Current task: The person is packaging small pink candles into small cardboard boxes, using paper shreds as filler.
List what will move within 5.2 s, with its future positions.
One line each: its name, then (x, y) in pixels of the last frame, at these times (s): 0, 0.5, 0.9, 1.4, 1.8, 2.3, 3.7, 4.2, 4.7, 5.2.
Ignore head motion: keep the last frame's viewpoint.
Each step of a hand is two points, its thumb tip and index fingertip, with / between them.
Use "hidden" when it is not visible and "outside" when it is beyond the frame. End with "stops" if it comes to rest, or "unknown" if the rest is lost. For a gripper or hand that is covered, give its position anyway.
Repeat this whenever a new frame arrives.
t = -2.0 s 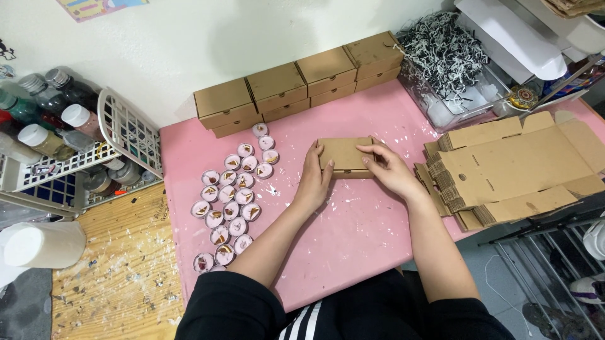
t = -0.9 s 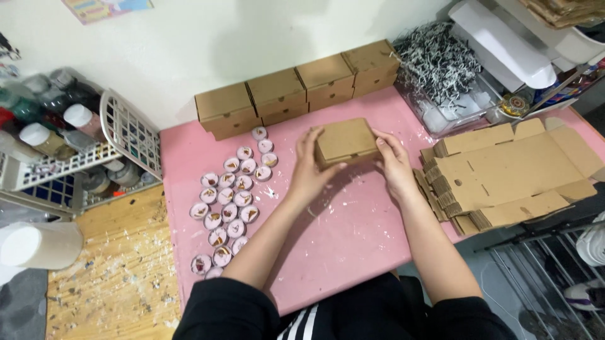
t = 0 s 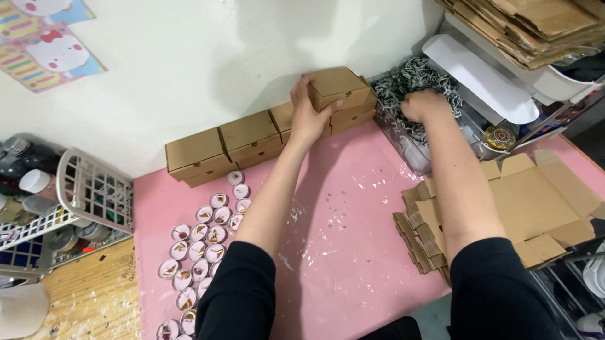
small brown cardboard box: (337, 89) (351, 83) (354, 86) (352, 92) stops
foldable brown cardboard box: (515, 203) (515, 203) (515, 203) (515, 203) (504, 201) (427, 142) (323, 231) (321, 239) stops
left hand: (341, 102)/(312, 75) (351, 97)/(331, 78) (354, 102)/(327, 72) (402, 205)/(407, 196) (412, 227)/(415, 205) (401, 208)/(413, 202) (307, 272)/(291, 213) (315, 279)/(297, 223) (310, 275)/(301, 223) (315, 265)/(310, 229)
right hand: (405, 107)/(406, 104) (422, 115)/(414, 111) (416, 115)/(411, 92) (419, 207)/(437, 189) (430, 198)/(432, 197) (423, 220)/(419, 199) (357, 262)/(343, 209) (338, 264)/(340, 218) (352, 236)/(343, 215) (346, 252)/(346, 234)

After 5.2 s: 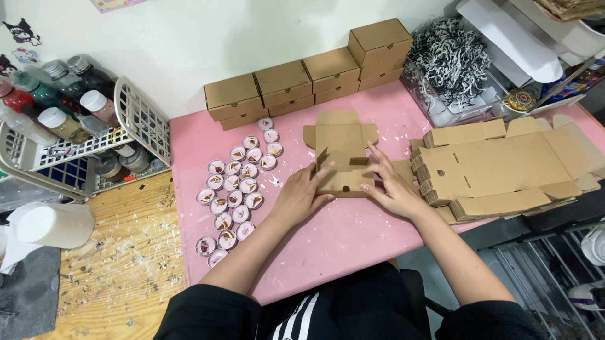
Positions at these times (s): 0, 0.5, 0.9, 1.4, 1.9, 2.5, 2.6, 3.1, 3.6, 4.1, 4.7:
foldable brown cardboard box: (343, 165) (342, 165) (343, 165) (346, 165) (356, 157) (376, 125) stops
bunch of black and white paper shreds: hidden hidden hidden hidden hidden hidden hidden (458, 74) (398, 56) (365, 99) (345, 173)
left hand: (333, 198)/(331, 164) (332, 200)/(330, 189) (333, 200)/(328, 192) (339, 198)/(329, 168) (337, 197)/(327, 157) (424, 115)/(425, 80) (438, 103)/(443, 59) (441, 79)/(447, 62) (386, 49)/(388, 36) (359, 91)/(365, 74) (325, 161)/(335, 142)
right hand: (363, 188)/(364, 172) (356, 203)/(356, 193) (355, 201)/(357, 193) (354, 201)/(357, 169) (395, 162)/(403, 138) (453, 86)/(463, 82) (456, 82)/(465, 80) (455, 95)/(466, 59) (479, 96)/(474, 84) (383, 132)/(378, 91) (361, 173)/(353, 152)

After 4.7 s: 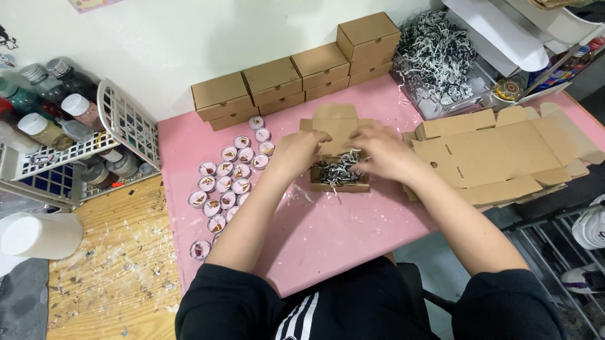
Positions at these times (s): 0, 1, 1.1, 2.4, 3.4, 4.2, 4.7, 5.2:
bunch of black and white paper shreds: (338, 170) (334, 172) (339, 173) (339, 166) (338, 160) stops
left hand: (318, 158)/(328, 139) (327, 170)/(324, 154) (335, 174)/(330, 159) (336, 187)/(330, 175) (352, 190)/(340, 179) stops
right hand: (354, 169)/(346, 148) (350, 165)/(352, 152) (354, 163)/(356, 146) (363, 159)/(351, 156) (390, 87)/(398, 66) (437, 99)/(434, 96) (436, 104)/(438, 95) (453, 79)/(451, 73)

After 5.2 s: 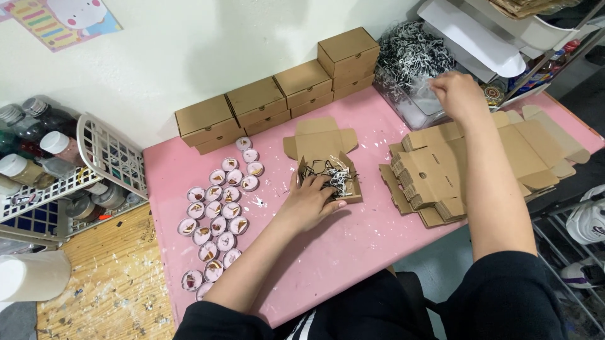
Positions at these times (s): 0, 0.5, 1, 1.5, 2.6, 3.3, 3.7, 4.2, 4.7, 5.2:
foldable brown cardboard box: (326, 168) (328, 170) (328, 171) (327, 182) (306, 187) stops
bunch of black and white paper shreds: (331, 176) (334, 177) (333, 178) (316, 191) stops
small clear plastic bag: (425, 94) (437, 84) (423, 95) (350, 138) (296, 162) (296, 173) (297, 196) (290, 180) (263, 165) (232, 154)
left hand: (344, 206)/(332, 191) (345, 204)/(333, 187) (343, 202)/(332, 185) (322, 176)/(297, 144) (292, 160)/(291, 159) (294, 165)/(291, 162) (295, 177)/(291, 161) (271, 169)/(270, 167) (247, 161)/(243, 159) (215, 157)/(212, 154)
right hand: (432, 89)/(430, 84) (451, 71)/(458, 62) (459, 71)/(464, 62) (374, 125)/(371, 121) (307, 169)/(309, 152) (313, 170)/(314, 165) (309, 180)/(311, 175) (313, 199)/(308, 192) (309, 210)/(303, 192) (320, 182)/(323, 187)

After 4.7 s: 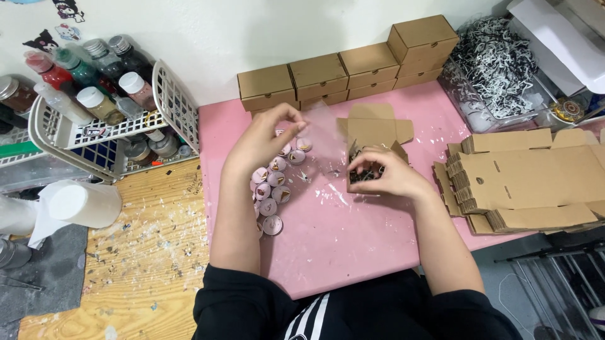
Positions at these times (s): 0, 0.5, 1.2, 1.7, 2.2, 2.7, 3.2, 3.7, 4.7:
small clear plastic bag: (321, 135) (294, 117) (284, 110) (311, 145) (333, 183) (334, 180) (355, 145) (384, 136) (372, 164)
small pink candle: (297, 157) (297, 157) (303, 158) (332, 117) (340, 146) (344, 154) (359, 158) (399, 143) (384, 166)
left hand: (307, 127)/(303, 126) (279, 117)/(274, 114) (279, 119)/(275, 112) (301, 136)/(297, 131) (332, 163)/(330, 156) (336, 162)/(335, 156) (343, 132)/(338, 129) (359, 138)/(349, 123) (349, 164)/(340, 155)
right hand: (354, 190)/(352, 171) (370, 165)/(371, 171) (303, 169)/(305, 153) (334, 133)/(328, 110) (356, 154)/(332, 131) (356, 150)/(345, 141) (370, 174)/(363, 161) (413, 145)/(415, 129) (389, 169)/(391, 156)

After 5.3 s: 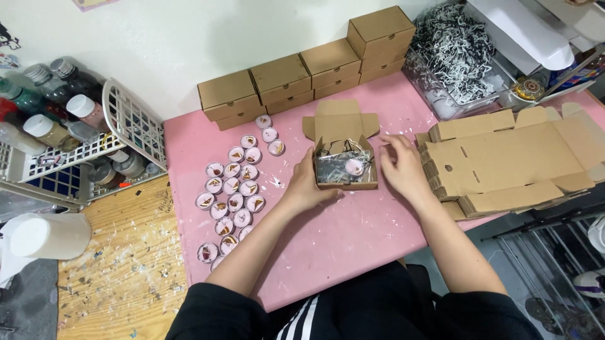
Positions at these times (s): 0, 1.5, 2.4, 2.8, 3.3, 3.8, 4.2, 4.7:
foldable brown cardboard box: (343, 157) (345, 160) (342, 158) (343, 155) (351, 150) (340, 125) (325, 54) (331, 39)
left hand: (341, 195)/(314, 145) (340, 183)/(308, 146) (328, 168)/(317, 150) (325, 167)/(317, 149) (341, 174)/(325, 145) (340, 153)/(306, 107) (324, 76)/(286, 40) (327, 62)/(296, 42)
right hand: (378, 154)/(376, 145) (366, 167)/(370, 145) (360, 172)/(358, 154) (361, 168)/(358, 150) (379, 153)/(380, 137) (378, 132)/(377, 116) (378, 70)/(377, 23) (382, 64)/(376, 27)

